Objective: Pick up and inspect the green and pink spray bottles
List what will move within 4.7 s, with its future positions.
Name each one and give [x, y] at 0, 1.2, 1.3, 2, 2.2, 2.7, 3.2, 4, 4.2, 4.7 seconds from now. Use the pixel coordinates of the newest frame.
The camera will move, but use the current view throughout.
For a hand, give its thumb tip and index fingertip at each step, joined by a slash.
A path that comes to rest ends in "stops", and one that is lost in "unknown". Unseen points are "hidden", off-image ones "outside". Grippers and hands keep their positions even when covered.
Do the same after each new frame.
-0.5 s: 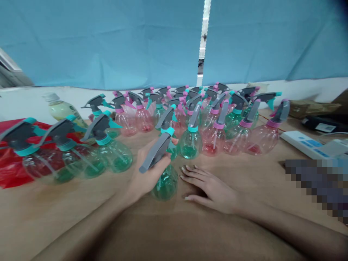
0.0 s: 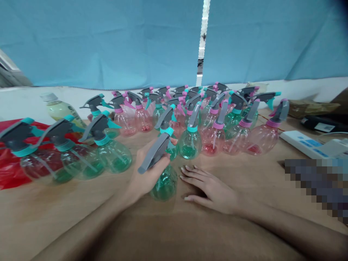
left hand: [167, 155]/[174, 144] [164, 159]/[172, 154] [165, 159]/[173, 154] [167, 157]/[175, 144] [167, 157]/[175, 142] [166, 158]/[173, 142] [165, 160]/[174, 143] [163, 160]/[171, 155] [163, 160]/[170, 156] [165, 157]/[172, 142]

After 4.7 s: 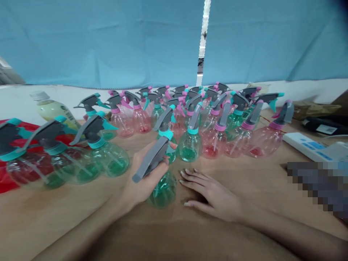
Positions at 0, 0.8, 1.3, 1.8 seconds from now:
left hand: [165, 161]/[172, 145] [166, 160]/[174, 152] [166, 158]/[172, 149] [163, 162]/[169, 161]

